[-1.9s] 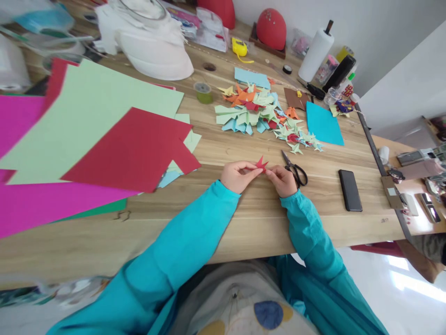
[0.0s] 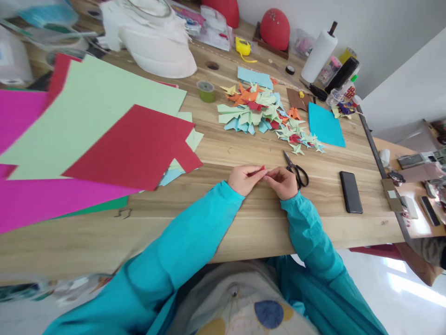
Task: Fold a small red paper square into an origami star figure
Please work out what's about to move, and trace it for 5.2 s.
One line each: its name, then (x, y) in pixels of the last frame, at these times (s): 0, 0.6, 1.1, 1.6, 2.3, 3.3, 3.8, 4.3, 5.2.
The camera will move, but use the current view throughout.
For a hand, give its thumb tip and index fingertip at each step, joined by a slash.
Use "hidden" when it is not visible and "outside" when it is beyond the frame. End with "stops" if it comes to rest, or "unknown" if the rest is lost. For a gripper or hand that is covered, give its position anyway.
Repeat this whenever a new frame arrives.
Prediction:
small red origami star: (263, 169) (264, 171) (266, 174) (259, 182) (260, 182) (268, 175) (268, 175) (269, 174) (270, 171)
left hand: (269, 172)/(268, 169) (270, 172)/(271, 171) (271, 174)/(271, 174) (269, 172)/(267, 173) (270, 176)/(265, 173) (271, 179)/(267, 172) (270, 176)/(267, 167) (273, 181)/(269, 173) (265, 167)/(264, 165)
right hand: (261, 179)/(267, 178) (263, 178)/(267, 180) (262, 180)/(266, 182) (260, 185)/(264, 188) (261, 186)/(265, 186) (267, 179)/(269, 181) (269, 177)/(270, 180) (269, 177)/(271, 180) (273, 171)/(274, 175)

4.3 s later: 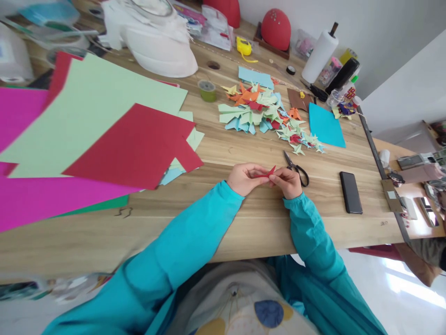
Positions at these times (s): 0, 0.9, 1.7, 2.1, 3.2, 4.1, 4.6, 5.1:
small red origami star: (269, 174) (271, 171) (272, 170) (270, 171) (272, 169) (265, 174) (260, 182) (268, 172)
left hand: (273, 181)/(269, 173) (265, 167)/(265, 165) (271, 172)/(269, 172) (266, 168)/(268, 171) (270, 172)/(268, 170) (272, 176)/(267, 179) (269, 172)/(266, 177) (271, 176)/(269, 171)
right hand: (269, 177)/(271, 180) (274, 171)/(274, 175) (272, 173)/(272, 175) (271, 171)/(272, 176) (271, 173)/(272, 176) (261, 182)/(266, 187) (260, 186)/(263, 188) (265, 180)/(268, 183)

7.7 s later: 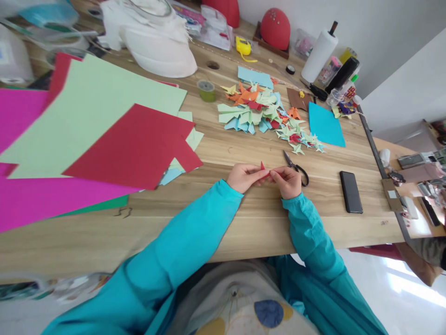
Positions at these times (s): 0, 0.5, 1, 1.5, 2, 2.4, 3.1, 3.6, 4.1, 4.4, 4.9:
right hand: (270, 172)/(271, 173) (270, 172)/(269, 172) (269, 174)/(270, 177) (273, 173)/(275, 177) (270, 175)/(274, 180) (269, 177)/(272, 181) (273, 171)/(270, 177) (277, 168)/(269, 170) (271, 173)/(267, 172) (268, 174)/(266, 175) (269, 177)/(267, 182)

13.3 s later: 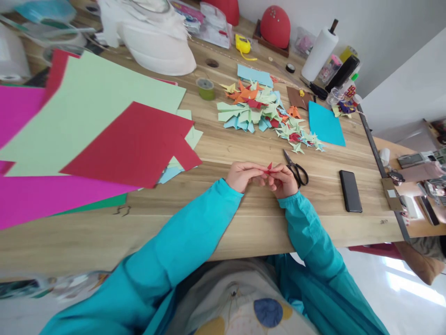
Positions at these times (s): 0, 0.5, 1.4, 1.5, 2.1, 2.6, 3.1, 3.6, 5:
left hand: (265, 173)/(267, 170) (266, 171)/(268, 167) (259, 167)/(265, 165) (257, 166)/(265, 164) (266, 172)/(268, 169) (260, 169)/(267, 167) (271, 172)/(271, 173) (271, 178)/(269, 170) (267, 174)/(267, 170)

